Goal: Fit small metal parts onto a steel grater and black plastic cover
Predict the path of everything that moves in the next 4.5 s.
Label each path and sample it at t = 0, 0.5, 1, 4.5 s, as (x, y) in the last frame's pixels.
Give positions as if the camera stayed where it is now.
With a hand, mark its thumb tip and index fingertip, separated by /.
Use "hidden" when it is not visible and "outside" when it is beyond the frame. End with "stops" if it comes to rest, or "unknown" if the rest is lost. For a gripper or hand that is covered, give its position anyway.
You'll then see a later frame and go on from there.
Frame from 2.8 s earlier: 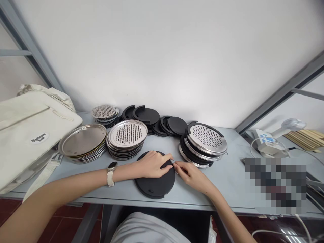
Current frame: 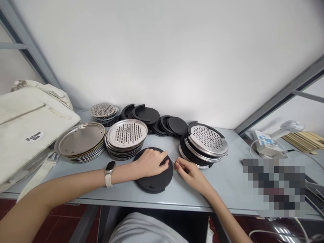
left hand: (167, 161)/(163, 159) (168, 168)/(164, 167) (169, 168)/(172, 161) (198, 209)/(187, 205)

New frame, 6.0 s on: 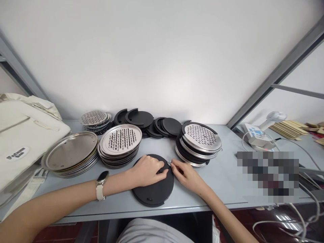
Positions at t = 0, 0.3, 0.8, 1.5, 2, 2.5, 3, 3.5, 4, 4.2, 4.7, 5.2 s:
right hand: (171, 165)/(178, 172) (171, 165)/(178, 172) (172, 164)/(175, 172) (174, 162)/(171, 164) (169, 160)/(169, 162) (170, 162)/(168, 163) (171, 163)/(169, 165) (171, 164)/(170, 166) stops

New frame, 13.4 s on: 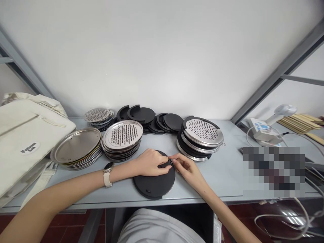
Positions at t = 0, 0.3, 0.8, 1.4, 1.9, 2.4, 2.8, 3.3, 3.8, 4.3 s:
right hand: (173, 160)/(168, 161) (174, 160)/(171, 161) (173, 161)/(174, 164) (173, 160)/(174, 163) (170, 159)/(174, 164) (173, 162)/(172, 165) (173, 164)/(173, 165) (173, 163)/(175, 165) (173, 164)/(171, 162) (173, 170)/(171, 165)

